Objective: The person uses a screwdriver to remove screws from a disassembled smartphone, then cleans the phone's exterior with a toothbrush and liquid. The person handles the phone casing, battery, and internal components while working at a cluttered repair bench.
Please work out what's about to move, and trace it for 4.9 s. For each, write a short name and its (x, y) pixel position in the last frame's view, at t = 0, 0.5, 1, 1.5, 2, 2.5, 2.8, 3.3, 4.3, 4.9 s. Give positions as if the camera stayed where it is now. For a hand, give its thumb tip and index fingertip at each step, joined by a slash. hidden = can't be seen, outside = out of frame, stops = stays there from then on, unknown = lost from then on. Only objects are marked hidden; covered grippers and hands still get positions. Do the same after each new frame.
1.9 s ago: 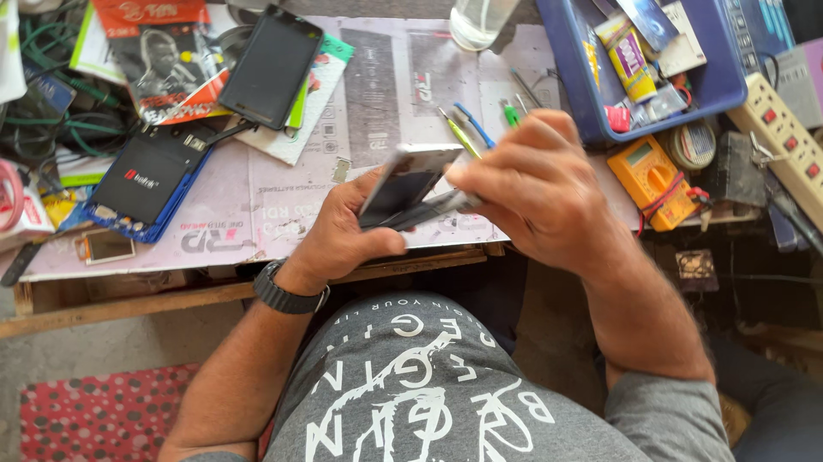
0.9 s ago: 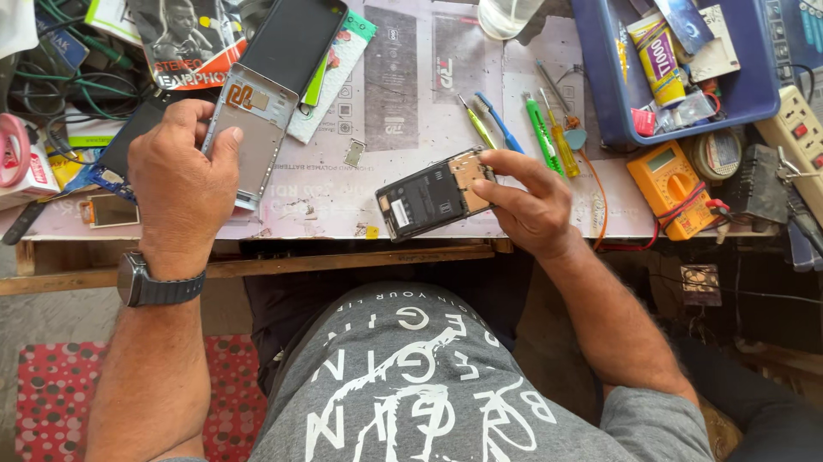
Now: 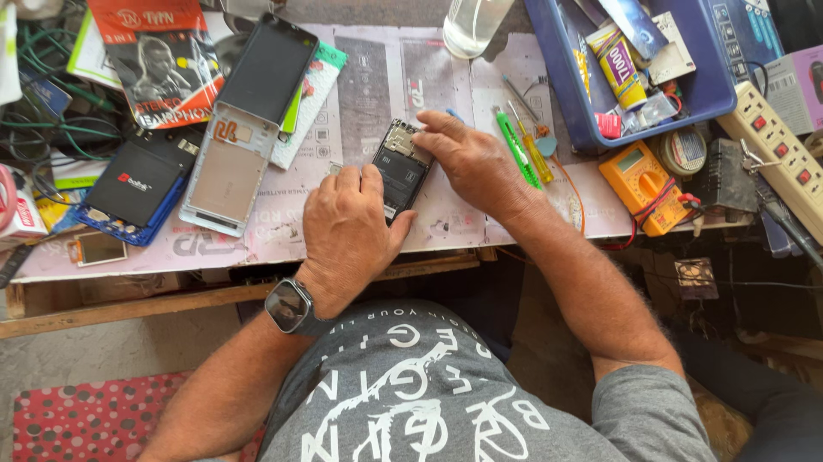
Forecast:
opened black smartphone body: (400, 169) (395, 159) (420, 153) (465, 152) (475, 154) (468, 150) stops
black phone battery: (396, 180) (392, 173) (406, 168) (439, 165) stops
yellow T7000 glue tube: (619, 65) (619, 65) (619, 65) (619, 65) (619, 65) (619, 65) (618, 63) (673, 21) (524, 190) (522, 185)
shiny blue flat card: (634, 24) (634, 24) (634, 24) (634, 24) (634, 24) (634, 24) (634, 24) outside (634, 25) (634, 25)
left hand: (411, 218)/(372, 177) (408, 212)/(366, 169) (399, 218)/(385, 164) (404, 226)/(389, 173) (399, 216)/(382, 173) (395, 217)/(384, 177) (395, 218)/(383, 174) (395, 218)/(383, 173) (465, 189)/(455, 183) (468, 170)/(444, 184)
right hand: (436, 149)/(422, 138) (425, 170)/(425, 149) (418, 210)/(408, 181) (583, 108)/(593, 92) (634, 72)/(657, 49) (620, 96)/(656, 49) (628, 96)/(659, 48) (657, 65)/(699, 17) (524, 194)/(517, 168) (525, 188)/(520, 163)

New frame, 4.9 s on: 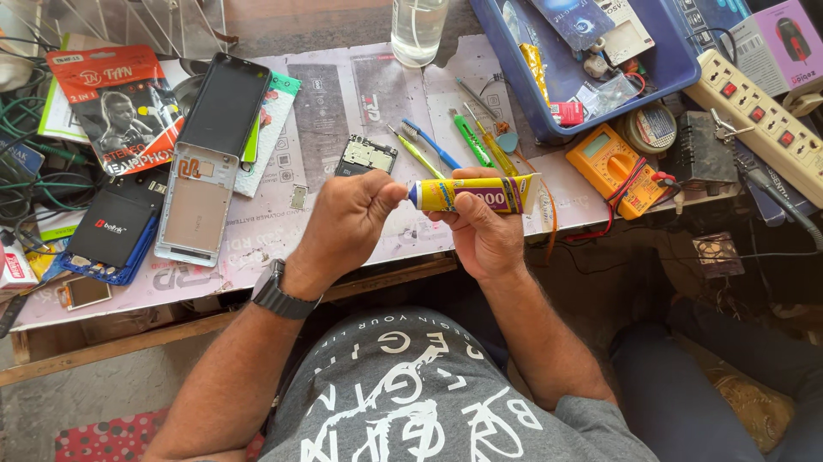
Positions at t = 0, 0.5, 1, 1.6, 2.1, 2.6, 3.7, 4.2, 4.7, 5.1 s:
opened black smartphone body: (363, 164) (363, 164) (363, 164) (339, 190) (338, 192) (342, 189) (340, 180) (323, 185) (328, 194) (328, 197)
black phone battery: (355, 171) hidden hidden (350, 196) (362, 199) (366, 203) (368, 201) (364, 196) (367, 202) (367, 208)
yellow T7000 glue tube: (473, 195) (492, 190) (546, 182) (428, 193) (455, 185) (500, 165) (440, 164) stops
small white glue cap: (401, 195) (396, 184) (442, 196) hidden hidden (439, 206) stops
bright green utility knife: (471, 139) (471, 139) (471, 139) (471, 139) (471, 139) (471, 139) (483, 145) (487, 142) (473, 175) (436, 249)
left hand: (406, 189)/(389, 204) (402, 179)/(400, 188) (426, 204)/(418, 170) (363, 240)/(333, 188) (366, 239)/(346, 199) (369, 224)/(354, 203) (380, 242)/(368, 205) (371, 218)/(365, 194) (369, 190)/(375, 174) (373, 195)/(375, 192)
right hand: (468, 199)/(463, 174) (492, 187)/(488, 166) (541, 181)/(534, 157) (424, 193)/(415, 177) (457, 184)/(445, 170) (480, 169)/(501, 131) (498, 171)/(515, 164) (496, 177)/(505, 171) (499, 192)/(496, 177) (463, 257)/(455, 247)

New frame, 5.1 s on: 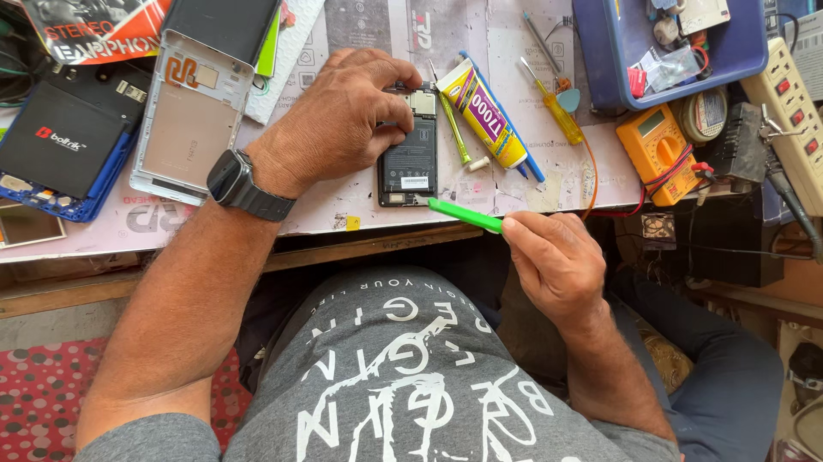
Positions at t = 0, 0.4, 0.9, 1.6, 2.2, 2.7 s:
black phone battery: (410, 158) (409, 157) (416, 152) (422, 138) (430, 118) (417, 105)
yellow T7000 glue tube: (484, 115) (484, 115) (484, 115) (484, 115) (493, 107) (572, 90)
bright green utility knife: (473, 217) (471, 212) (478, 209) (532, 184) (527, 100) (527, 100)
left hand: (402, 138)/(407, 135) (403, 136)/(406, 135) (373, 132)/(406, 128) (399, 147)/(389, 124) (412, 128)/(405, 109) (401, 119)/(403, 100)
right hand: (505, 232)/(507, 221) (505, 232)/(504, 215) (505, 223)/(511, 216) (562, 193)/(572, 192) (515, 138)/(537, 107) (540, 129)/(571, 62)

